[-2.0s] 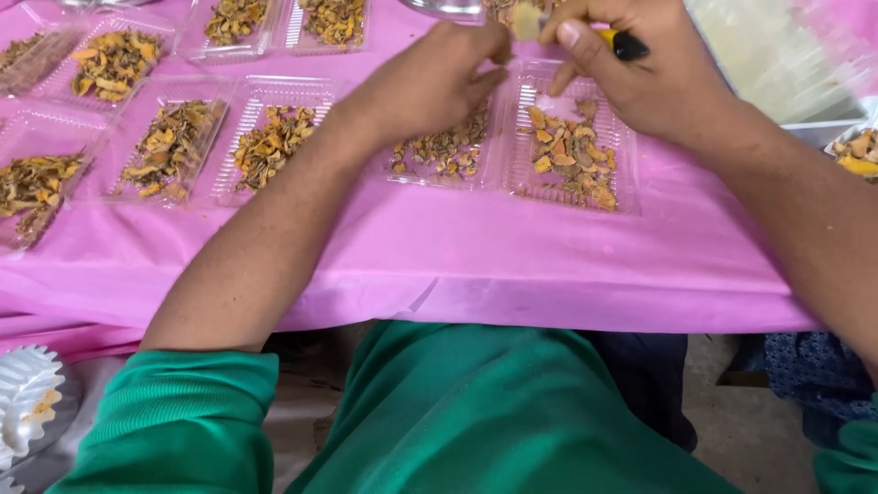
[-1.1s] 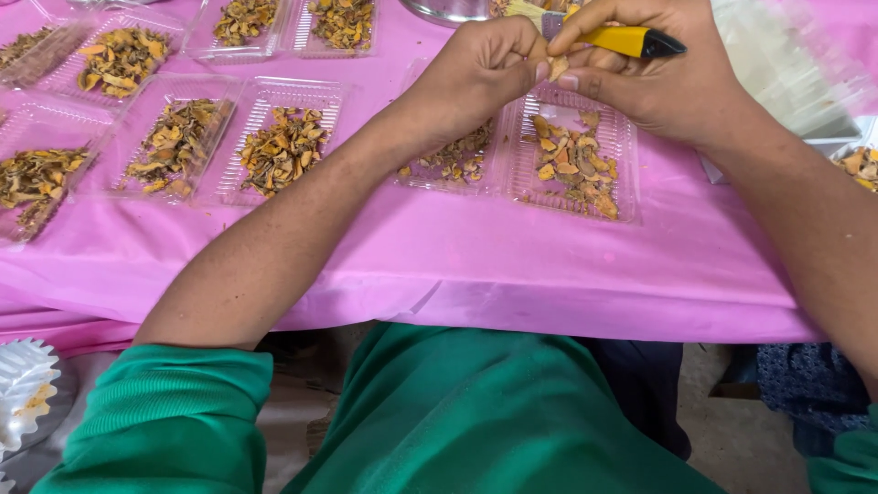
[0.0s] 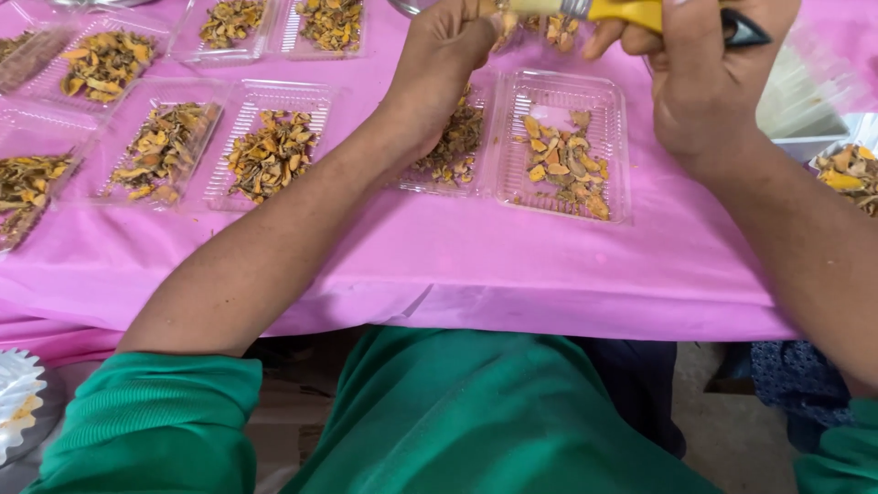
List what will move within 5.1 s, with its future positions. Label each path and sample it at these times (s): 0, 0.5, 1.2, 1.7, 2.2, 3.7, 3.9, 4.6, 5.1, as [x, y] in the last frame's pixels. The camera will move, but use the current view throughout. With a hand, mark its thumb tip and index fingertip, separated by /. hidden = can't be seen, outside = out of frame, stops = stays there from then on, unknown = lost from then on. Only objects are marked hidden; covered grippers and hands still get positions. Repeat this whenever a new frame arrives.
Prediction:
yellow and black paintbrush: [620, 10] [609, 54] [607, 8] [617, 34] [604, 35] [586, 56] [631, 7] [606, 43] [610, 34]
dried turmeric slice: [506, 22] [529, 43] [533, 44] [510, 18] [509, 11] hidden hidden hidden hidden
long dried turmeric slice: hidden hidden hidden hidden hidden hidden hidden [566, 83] [556, 60]
left hand: [494, 27]/[463, 52] [525, 40]/[512, 57] [523, 58]/[500, 66] [494, 25]/[489, 42] [494, 28]/[492, 43] [459, 89]/[449, 108] [525, 56]/[511, 67] [550, 82]/[584, 49] [551, 46]/[552, 65]
right hand: outside/[634, 42] [568, 39]/[549, 36] [588, 28]/outside outside/[600, 20] outside/[586, 20] [601, 18]/[571, 46] [603, 1]/[576, 11] [571, 79]/[562, 52] [562, 68]/[568, 56]

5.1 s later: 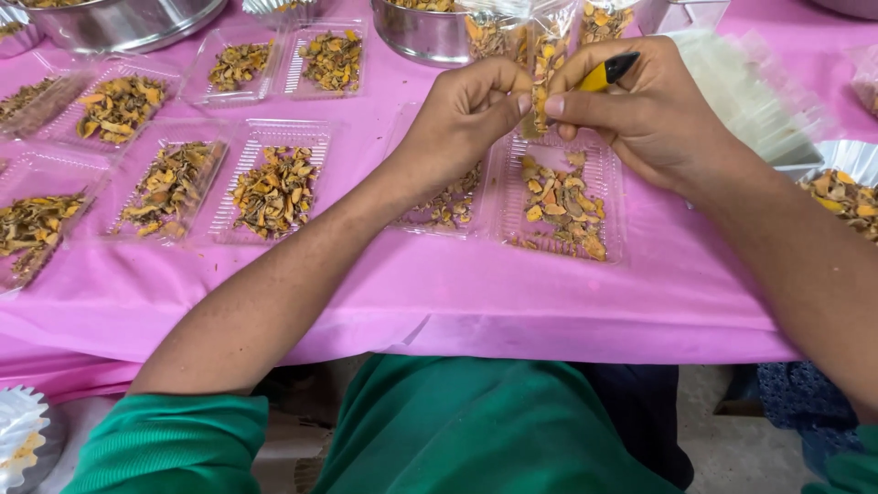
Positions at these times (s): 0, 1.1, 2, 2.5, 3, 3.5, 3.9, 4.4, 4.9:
yellow and black paintbrush: [587, 81] [550, 107] [583, 67] [592, 87] [591, 99] [577, 122] [558, 52] [544, 74] [541, 74]
long dried turmeric slice: [539, 104] [525, 108] [506, 91] [494, 72] [486, 72] [483, 69] [504, 99] [522, 118] [516, 106]
left hand: [533, 92]/[535, 109] [529, 113]/[503, 118] [510, 94]/[518, 97] [489, 82]/[474, 96] [487, 82]/[469, 92] [482, 86]/[466, 89] [495, 99]/[478, 107] [517, 111]/[510, 121] [513, 106]/[506, 111]
right hand: [545, 111]/[551, 100] [525, 120]/[525, 126] [605, 75]/[577, 58] [609, 81]/[586, 82] [606, 92]/[581, 100] [584, 119]/[568, 138] [527, 133]/[525, 100] [524, 108]/[533, 110] [524, 111]/[524, 104]

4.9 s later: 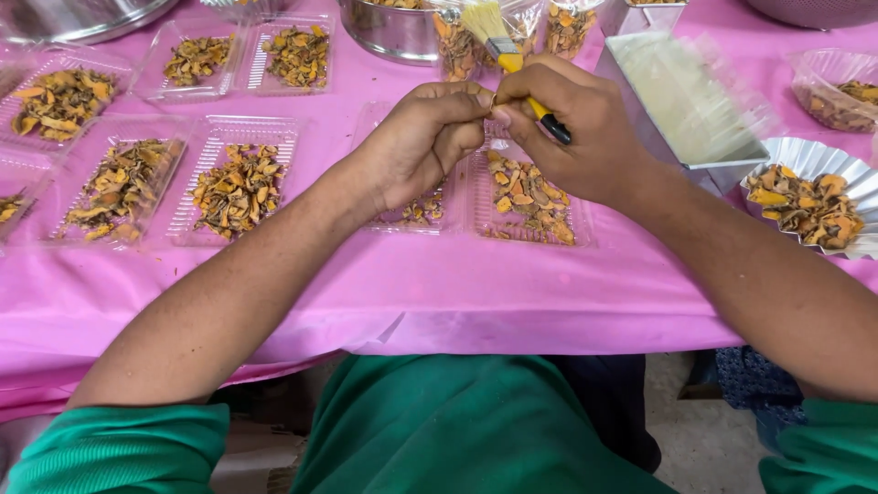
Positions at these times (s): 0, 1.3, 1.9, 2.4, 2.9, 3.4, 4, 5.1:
yellow and black paintbrush: [517, 73] [568, 49] [543, 83] [553, 115] [575, 69] [554, 91] [547, 101] [526, 102]
long dried turmeric slice: [492, 104] [474, 78] [443, 58] [450, 56] hidden hidden hidden hidden
left hand: [489, 104]/[483, 110] [472, 95]/[446, 103] [436, 72]/[421, 86] [450, 70]/[425, 86] [434, 140]/[424, 144] [396, 157]/[413, 165] [382, 147]/[395, 154] [390, 126]/[401, 136]
right hand: [501, 109]/[501, 103] [634, 37]/[565, 32] [594, 77]/[545, 82] [587, 87]/[546, 122] [602, 29]/[562, 68] [571, 47]/[543, 101] [556, 65]/[536, 106] [526, 85]/[520, 108]

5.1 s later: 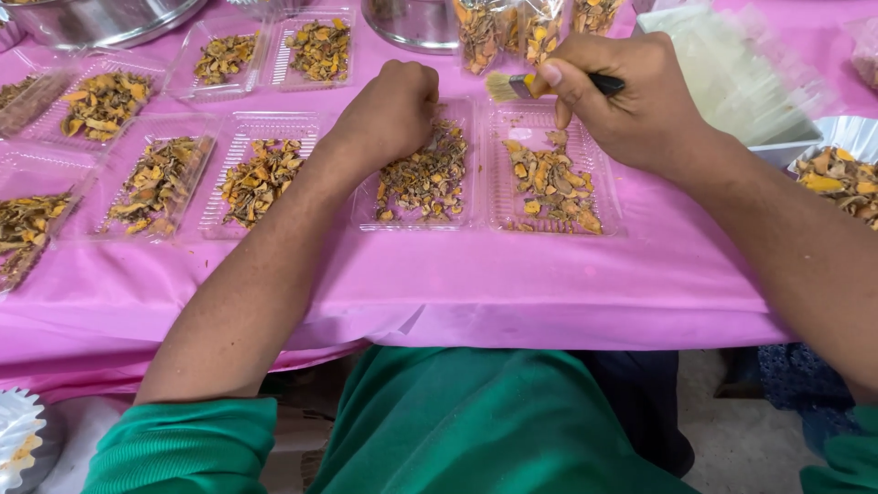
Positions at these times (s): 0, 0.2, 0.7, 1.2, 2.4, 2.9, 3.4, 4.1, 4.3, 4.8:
yellow and black paintbrush: [546, 85] [546, 100] [556, 74] [559, 46] [569, 85] [550, 99] [533, 59] [538, 55] [536, 58] [574, 40]
thin dried turmeric slice: hidden hidden [481, 95] [519, 77] [477, 59] [468, 50] [484, 58] [511, 70] [506, 75] [485, 59]
left hand: [407, 115]/[417, 126] [417, 126]/[431, 140] [472, 100]/[473, 109] [517, 80]/[521, 80] [476, 71]/[451, 79] [473, 61]/[455, 76] [511, 92]/[508, 98] [507, 77]/[510, 80] [501, 88]/[508, 77] [476, 75]/[471, 75]
right hand: [546, 67]/[540, 91] [548, 76]/[537, 105] [535, 78]/[537, 97] [528, 78]/[530, 78] [600, 71]/[558, 91] [580, 98]/[543, 112] [514, 76]/[513, 80] [521, 82]/[518, 77] [518, 84]/[524, 85] [579, 39]/[591, 31]

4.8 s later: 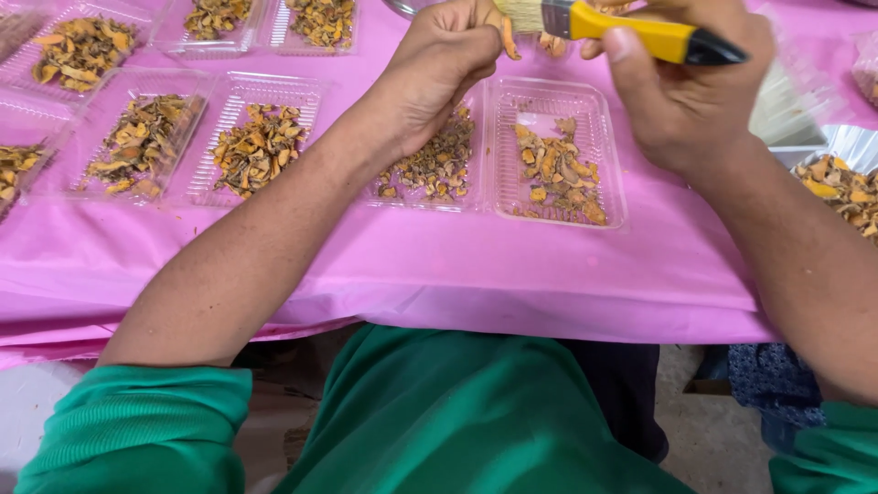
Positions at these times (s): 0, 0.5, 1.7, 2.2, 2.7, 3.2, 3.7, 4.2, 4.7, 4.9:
yellow and black paintbrush: [609, 25] [599, 71] [579, 78] [572, 85] [562, 94] [618, 42] [628, 47] [618, 41] [631, 20] [574, 30]
thin dried turmeric slice: [509, 38] [493, 22] hidden hidden hidden hidden hidden hidden hidden hidden
small dried turmeric slice: hidden hidden hidden hidden hidden [483, 112] [524, 35] [508, 31] [523, 52] [536, 64]
left hand: [496, 55]/[494, 54] [488, 50]/[456, 58] [380, 139]/[394, 143] [399, 104]/[402, 119] [391, 139]/[387, 144] [450, 102]/[460, 131] [520, 37]/[512, 56] [511, 47]/[502, 58] [517, 56]/[500, 66] [525, 65]/[526, 72]
right hand: [615, 24]/[627, 16] [609, 60]/[584, 61] [575, 66]/[567, 85] [562, 76]/[558, 92] [554, 89]/[550, 103] [629, 11]/[604, 29] [648, 15]/[614, 34] [639, 16]/[607, 28] outside/[616, 17] [553, 53]/[548, 45]

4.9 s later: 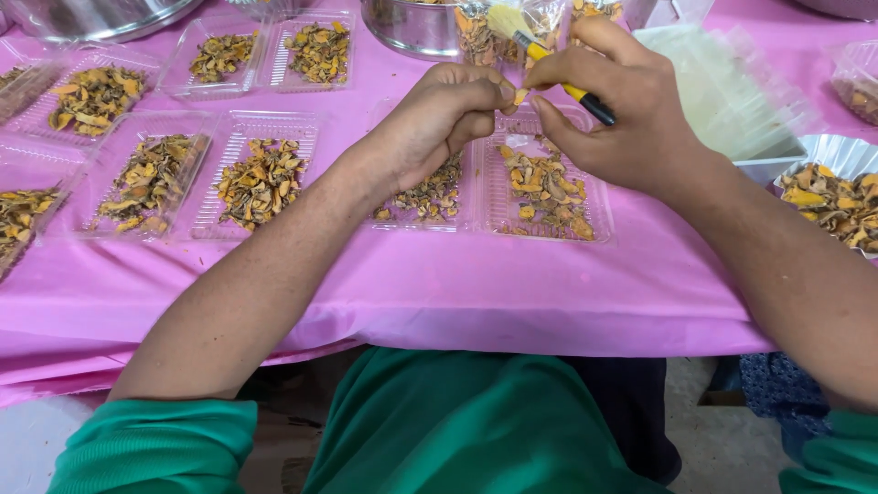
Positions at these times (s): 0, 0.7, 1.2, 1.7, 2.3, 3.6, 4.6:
yellow and black paintbrush: [551, 66] [574, 68] [626, 32] [608, 85] [602, 82] [578, 103] [547, 81]
small dried turmeric slice: [519, 97] [531, 84] [497, 61] [491, 59] hidden hidden hidden
left hand: [509, 98]/[510, 104] [530, 88]/[515, 107] [492, 72]/[461, 88] [485, 71]/[470, 88] [395, 156]/[413, 166] [434, 141]/[447, 152] [508, 108]/[511, 115]
right hand: [534, 87]/[527, 81] [538, 82]/[544, 81] [648, 25]/[617, 8] [603, 60]/[579, 81] [594, 59]/[582, 83] [568, 83]/[564, 101] [520, 105]/[525, 108]

